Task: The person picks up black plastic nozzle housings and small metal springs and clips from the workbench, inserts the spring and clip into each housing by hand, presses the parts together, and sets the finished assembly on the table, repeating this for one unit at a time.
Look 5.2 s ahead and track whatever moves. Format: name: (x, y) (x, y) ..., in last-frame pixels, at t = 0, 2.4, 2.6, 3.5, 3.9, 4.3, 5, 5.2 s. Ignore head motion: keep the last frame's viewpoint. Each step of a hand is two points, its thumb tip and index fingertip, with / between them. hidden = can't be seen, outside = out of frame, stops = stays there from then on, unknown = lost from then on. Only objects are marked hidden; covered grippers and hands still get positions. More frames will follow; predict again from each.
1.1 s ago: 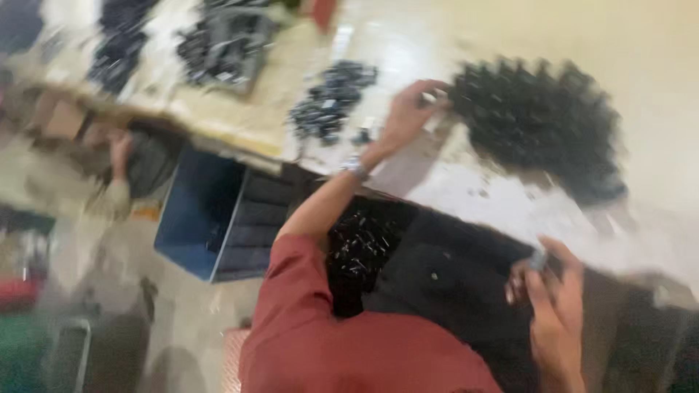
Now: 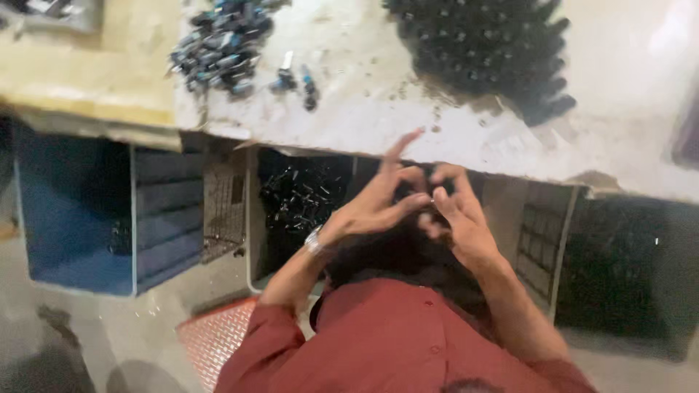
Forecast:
grey lock cylinder with keys: (309, 90) (442, 163) (423, 165) (452, 190) (520, 219) (482, 169) (437, 196) hidden
black cylindrical housing: hidden hidden hidden hidden (425, 45) (438, 159) (429, 188) hidden
right hand: (443, 199)/(437, 189) (460, 177)/(457, 163) (455, 181)/(460, 163) (459, 189)/(453, 181) (528, 204)/(516, 198) (492, 177)/(487, 168) (448, 172)/(440, 162) (422, 162)/(435, 127)

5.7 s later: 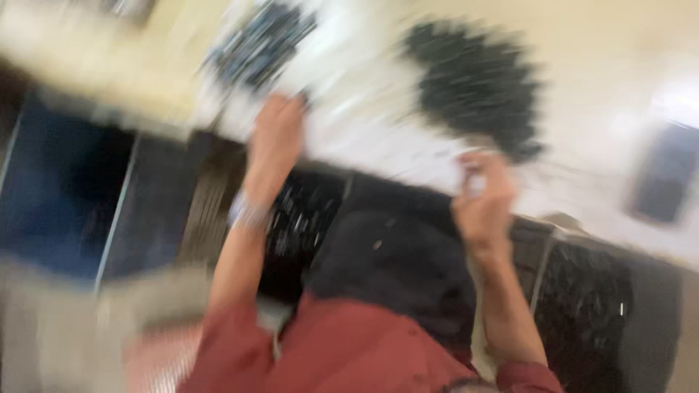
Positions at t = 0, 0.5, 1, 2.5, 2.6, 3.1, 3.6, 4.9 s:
grey lock cylinder with keys: (299, 102) (375, 176) (426, 184) (448, 208) (445, 208) (440, 196) (448, 207) (464, 205)
left hand: (297, 112)/(298, 103) (385, 162)/(392, 163) (403, 192)/(407, 185) (450, 203)/(454, 199) (448, 205)/(452, 197) (436, 191)/(442, 191) (436, 196)/(445, 196) (428, 165)/(443, 143)
right hand: (463, 166)/(462, 163) (426, 192)/(427, 184) (419, 185)/(422, 179) (463, 194)/(476, 190) (455, 193)/(471, 188) (455, 194)/(461, 190) (448, 195)/(458, 192) (475, 199)/(470, 184)

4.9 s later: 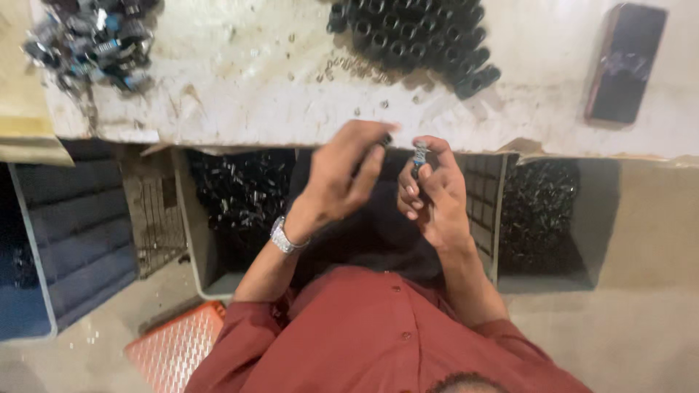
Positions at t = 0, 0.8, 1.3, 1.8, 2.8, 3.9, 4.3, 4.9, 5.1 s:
grey lock cylinder with keys: hidden hidden hidden (294, 150) (327, 185) (424, 163) (377, 150) (280, 188) hidden
black cylindrical housing: hidden hidden hidden hidden hidden outside (365, 152) (263, 193) hidden
left hand: (371, 142)/(383, 116) (251, 209)/(266, 195) outside (287, 156)/(301, 138) (346, 165)/(328, 150) (332, 5)/outside (367, 156)/(384, 124) (273, 187)/(269, 120) (205, 171)/(221, 157)
right hand: (430, 169)/(421, 149) (349, 144)/(351, 100) (430, 174)/(431, 168) (350, 168)/(350, 160) (348, 195)/(347, 185) (420, 181)/(423, 144) (390, 163)/(383, 154) (345, 168)/(357, 131) (348, 145)/(370, 85)

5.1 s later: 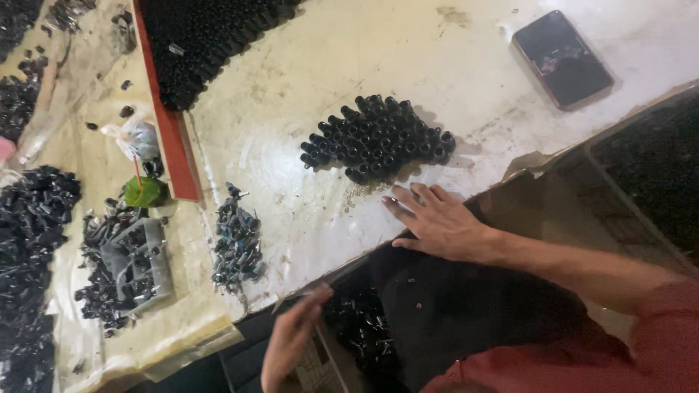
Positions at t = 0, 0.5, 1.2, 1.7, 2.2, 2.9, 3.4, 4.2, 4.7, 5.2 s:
grey lock cylinder with keys: hidden hidden (302, 212) (299, 217) (292, 217) (292, 220) (285, 223) (377, 243) (406, 252) (480, 206)
left hand: (320, 308)/(326, 293) (253, 188)/(252, 180) (314, 220)/(299, 206) (308, 218)/(289, 206) (296, 218)/(285, 210) (296, 219)/(288, 212) (287, 226)/(282, 219) (376, 252)/(381, 246) (408, 262)/(405, 254) (356, 174)/(341, 164)
right hand: (395, 242)/(386, 198) (422, 233)/(407, 207) (388, 216)/(370, 209) (380, 218)/(374, 194) (370, 223)/(366, 189) (375, 209)/(363, 203) (380, 216)/(366, 207) (387, 245)/(386, 238) (415, 249)/(407, 240) (478, 197)/(472, 198)

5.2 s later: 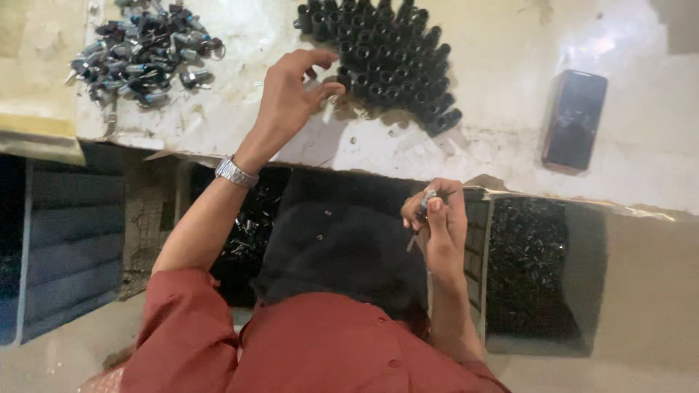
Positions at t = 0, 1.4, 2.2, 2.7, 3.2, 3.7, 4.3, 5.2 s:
grey lock cylinder with keys: (428, 204) (348, 159) (327, 188) hidden hidden hidden hidden hidden
black cylindrical housing: (343, 75) (325, 156) (312, 185) hidden hidden hidden hidden hidden
grey lock cylinder with keys: hidden hidden hidden hidden (238, 85) (245, 83) (316, 170) (393, 187)
left hand: (338, 86)/(330, 63) (338, 158)/(342, 142) (315, 186)/(307, 153) (194, 135)/(201, 125) (226, 98)/(236, 72) (237, 88)/(232, 71) (304, 162)/(320, 162) (347, 94)/(340, 71)
right hand: (435, 197)/(426, 192) (359, 166)/(355, 158) (324, 186)/(336, 175) (336, 178)/(339, 135) (348, 157)/(349, 145) (360, 167)/(361, 161) (345, 176)/(354, 163) (398, 193)/(395, 181)

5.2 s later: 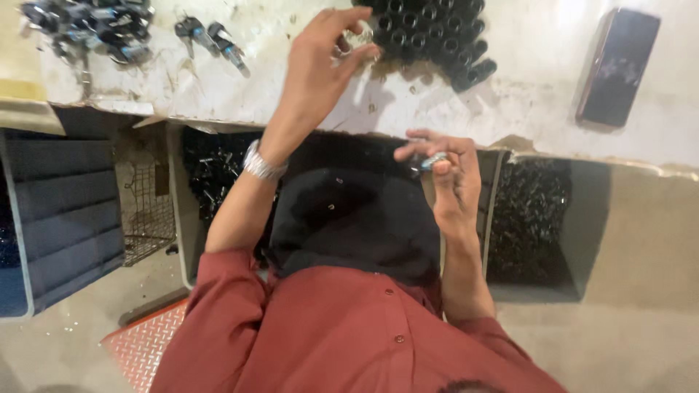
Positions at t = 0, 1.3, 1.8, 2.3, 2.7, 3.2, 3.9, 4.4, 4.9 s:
grey lock cylinder with keys: (224, 44) (224, 44) (287, 70) (363, 127) (369, 135) (399, 150) (451, 164) (414, 135) (379, 168)
black cylindrical housing: hidden hidden hidden hidden hidden hidden (392, 33) (394, 133) (369, 164)
left hand: (376, 51)/(368, 22) (239, 134)/(256, 118) (294, 85)/(289, 73) (357, 154)/(350, 126) (349, 164)/(350, 142) (379, 169)/(396, 148) (393, 50)/(382, 26) (395, 143)/(404, 120) (368, 172)/(384, 143)
right hand: (438, 171)/(432, 156) (366, 146)/(364, 115) (390, 135)/(385, 126) (374, 127)/(379, 126) (387, 139)/(390, 134) (407, 157)/(409, 138) (469, 156)/(444, 153) (432, 145)/(421, 134) (388, 194)/(386, 181)

